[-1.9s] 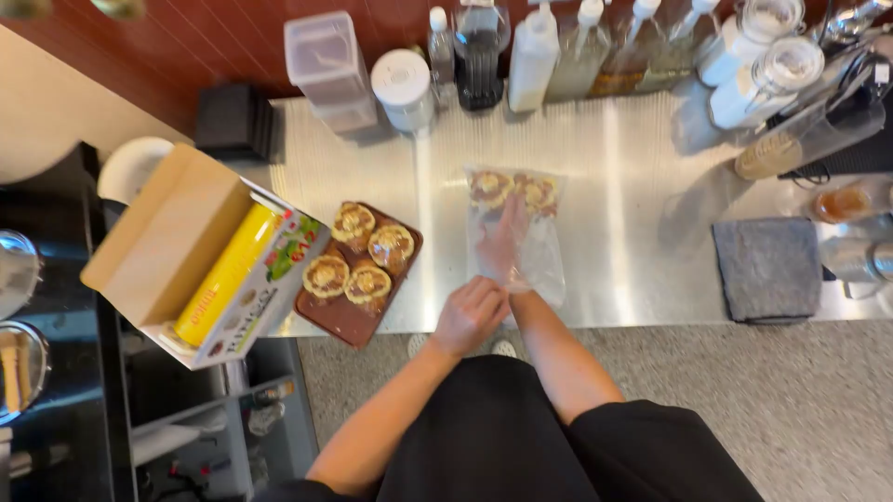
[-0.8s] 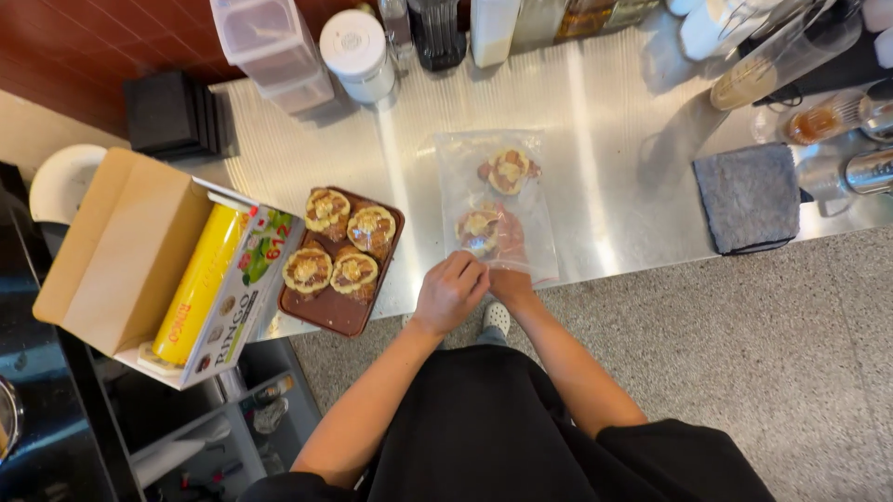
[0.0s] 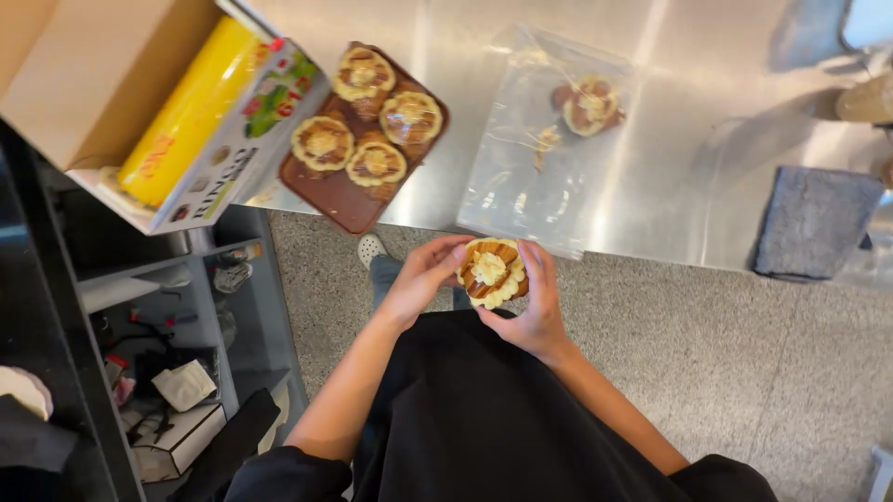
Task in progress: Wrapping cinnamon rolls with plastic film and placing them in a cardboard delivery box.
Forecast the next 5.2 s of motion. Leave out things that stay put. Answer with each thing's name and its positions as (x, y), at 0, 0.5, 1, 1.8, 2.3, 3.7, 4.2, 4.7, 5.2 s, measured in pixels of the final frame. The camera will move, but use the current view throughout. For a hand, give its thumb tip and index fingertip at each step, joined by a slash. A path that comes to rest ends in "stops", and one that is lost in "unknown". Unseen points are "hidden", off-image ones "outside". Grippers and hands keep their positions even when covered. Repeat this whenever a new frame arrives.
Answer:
almond-topped pastry roll: (491, 272) (323, 203) (308, 133) (327, 97) (327, 97) (327, 97) (327, 97) (327, 97) (333, 102)
clear plastic film sheet: hidden hidden hidden (175, 131) (210, 126) (110, 203) (288, 153) (268, 154) (272, 153)
left hand: (457, 245)/(476, 246) (286, 190)/(298, 176) (228, 151)/(235, 143) (81, 171)/(98, 178) (154, 178)/(178, 193) (62, 347)/(89, 358) (374, 286)/(383, 290) (386, 111)/(311, 100) (374, 121)/(299, 101)
right hand: (480, 306)/(520, 245) (309, 257)/(336, 162) (293, 166)/(307, 95) (261, 75)/(274, 63) (244, 60)/(257, 77) (226, 41)/(227, 81) (410, 178)/(404, 194) (383, 162)/(382, 186) (386, 165)/(384, 187)

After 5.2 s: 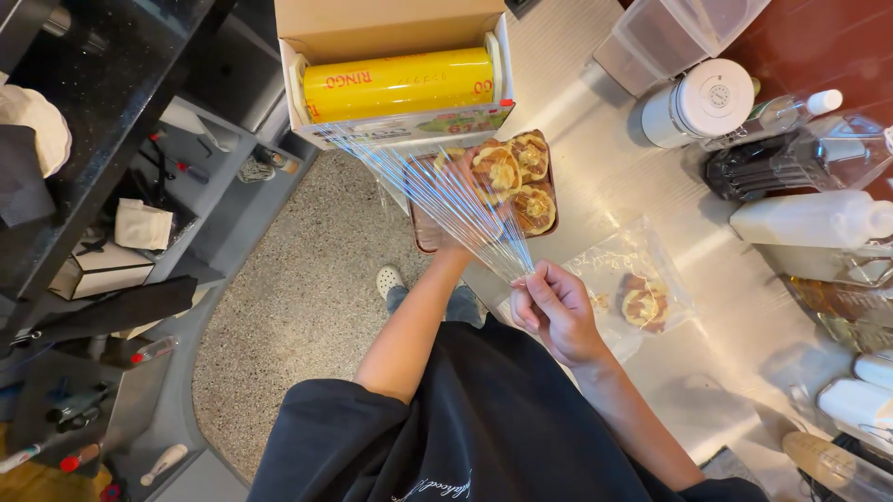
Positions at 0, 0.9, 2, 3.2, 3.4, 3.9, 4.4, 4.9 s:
almond-topped pastry roll: (495, 172) (403, 171) (410, 170) (406, 171) (408, 174) (414, 173) (401, 167) (404, 173)
clear plastic film sheet: (453, 195) (417, 186) (391, 180) (397, 154) (398, 153) (403, 153) (396, 149) (395, 152)
left hand: (510, 206)/(471, 149) (429, 198)/(384, 163) (391, 238)/(367, 194) (394, 200)/(389, 190) (392, 196)/(381, 189) (397, 201)/(393, 188) (421, 227)/(383, 188) (382, 194)/(377, 191)
right hand: (536, 278)/(519, 290) (509, 274)/(492, 286) (427, 149)/(407, 146) (418, 155)/(408, 149) (422, 151)/(408, 146) (427, 148)/(413, 142) (418, 146)/(400, 143) (418, 154)/(404, 149)

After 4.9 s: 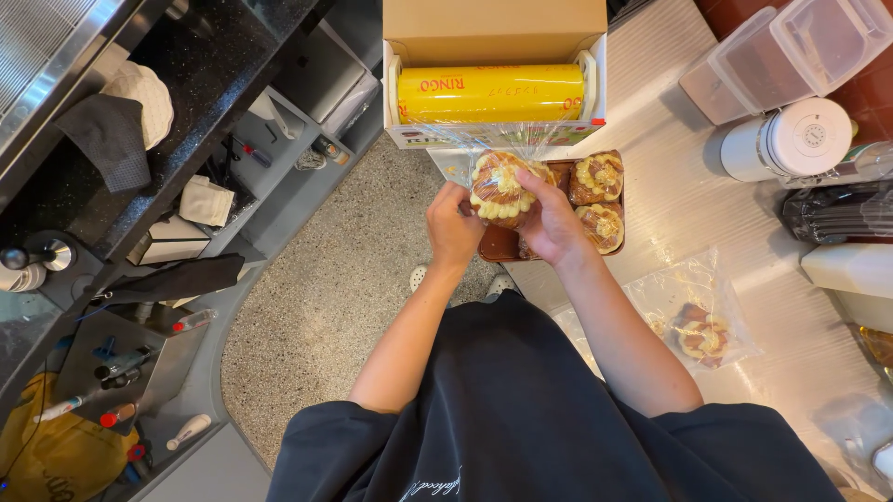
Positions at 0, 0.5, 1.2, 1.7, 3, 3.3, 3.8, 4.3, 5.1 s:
almond-topped pastry roll: (501, 188) (503, 202) (514, 220) (517, 232) (547, 272) (543, 279) (563, 253) (546, 236) (562, 242)
clear plastic film sheet: (495, 167) (492, 166) (505, 174) (520, 207) (542, 270) (538, 276) (550, 246) (542, 234) (560, 239)
red slide cutter: (597, 121) (597, 121) (597, 121) (628, 139) (443, 139) stops
left hand: (474, 205)/(471, 203) (457, 204)/(461, 196) (470, 194)/(452, 219) (626, 144)/(624, 139) (551, 236)/(559, 245) (540, 240)/(544, 262) (510, 228)/(513, 234) (521, 225)/(525, 228) (551, 231)/(549, 219)
right hand: (522, 173)/(503, 165) (514, 195)/(504, 181) (514, 220)/(520, 197) (512, 235)/(531, 210) (537, 290)/(580, 216) (540, 287)/(551, 244) (587, 248)/(566, 229) (572, 237)/(561, 212) (578, 240)/(582, 215)

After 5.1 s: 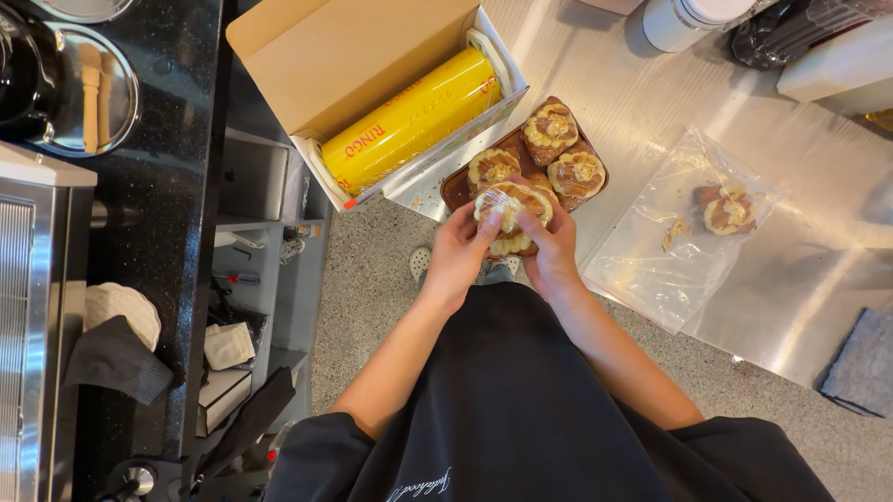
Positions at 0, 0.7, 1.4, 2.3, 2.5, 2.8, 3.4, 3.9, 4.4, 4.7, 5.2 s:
almond-topped pastry roll: (511, 218) (520, 218) (505, 240) (527, 162) (524, 159) (527, 161) (534, 161) (562, 159) stops
clear zip bag: (679, 230) (679, 230) (679, 230) (679, 230) (679, 230) (679, 230) (679, 230) (679, 230) (697, 228) (703, 227) (788, 239)
clear plastic film sheet: (508, 216) (520, 218) (505, 240) (527, 162) (524, 159) (527, 161) (534, 161) (562, 159) stops
left hand: (495, 215)/(492, 199) (483, 203)/(502, 195) (476, 223)/(497, 224) (505, 145)/(520, 144) (500, 138)/(518, 137) (508, 139)/(521, 142) (540, 172)/(516, 136) (561, 217)/(568, 182) (638, 293)/(652, 287) (641, 290)/(647, 287) (752, 298)/(780, 289)
right hand: (522, 211)/(517, 181) (598, 224)/(580, 217) (535, 241)/(515, 234) (560, 167)/(557, 149) (559, 162)/(551, 148) (560, 158)/(543, 151) (597, 221)/(620, 200) (617, 331)/(630, 321) (640, 333)/(643, 323) (626, 326)/(623, 304) (694, 238)/(718, 228)

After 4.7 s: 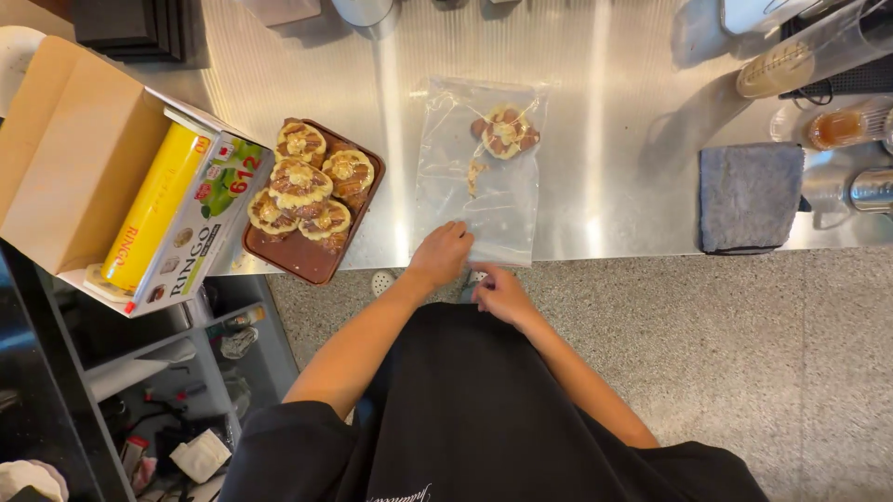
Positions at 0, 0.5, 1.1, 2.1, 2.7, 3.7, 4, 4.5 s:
almond-topped pastry roll: (505, 132) (505, 132) (485, 117) (490, 160) (506, 269) (441, 211) (384, 239) (319, 271)
clear zip bag: (481, 172) (489, 161) (482, 153) (487, 149) (501, 155) (437, 169) stops
left hand: (462, 253)/(464, 248) (483, 228)/(491, 210) (487, 227)/(495, 216) (485, 231)/(496, 218) (482, 247)/(492, 231) (361, 259)/(357, 259) (312, 272)/(312, 273) (280, 277)/(283, 272)
right hand: (480, 289)/(472, 269) (476, 186)/(501, 164) (473, 146)/(511, 95) (466, 173)/(512, 140) (483, 286)/(524, 241) (426, 238)/(449, 185) (370, 271)/(379, 210) (288, 304)/(301, 251)

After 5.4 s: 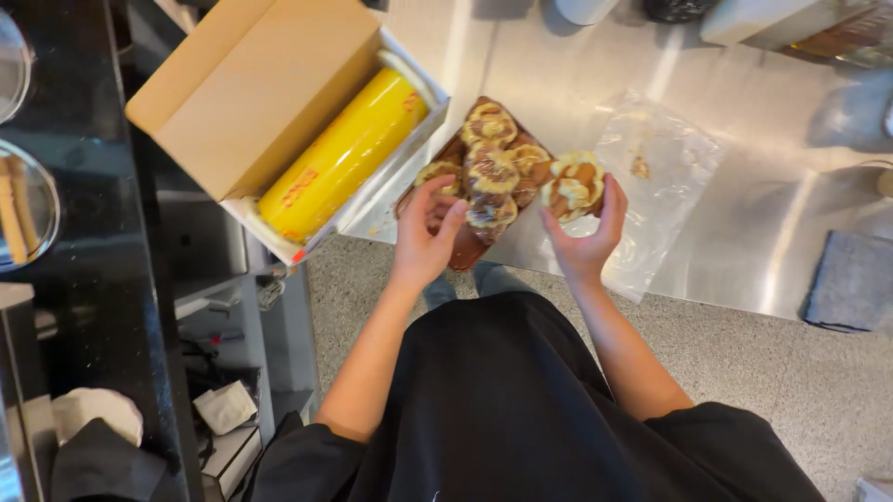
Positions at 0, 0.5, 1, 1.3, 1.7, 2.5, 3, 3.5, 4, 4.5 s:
almond-topped pastry roll: (573, 185) (581, 211) (570, 213) (570, 213) (570, 213) (570, 213) (570, 213) (570, 213) (570, 213) (590, 215)
clear plastic film sheet: hidden hidden hidden (326, 175) (327, 171) (294, 139) (386, 275) (442, 258) (446, 238) (454, 215)
left hand: (466, 207)/(456, 180) (549, 218)/(545, 212) (268, 233)/(282, 244) (254, 226)/(280, 254) (262, 215)/(278, 223) (197, 189)/(211, 189) (318, 399)/(345, 392) (442, 348)/(456, 344) (609, 243)/(568, 199) (611, 245)/(576, 192)
right hand: (540, 214)/(604, 176) (553, 231)/(608, 196) (387, 114)/(391, 115) (379, 106)/(396, 116) (373, 111)/(373, 117) (348, 31)/(340, 54) (519, 180)/(507, 205) (564, 241)/(543, 254) (552, 236)/(536, 254) (548, 247)/(536, 266)

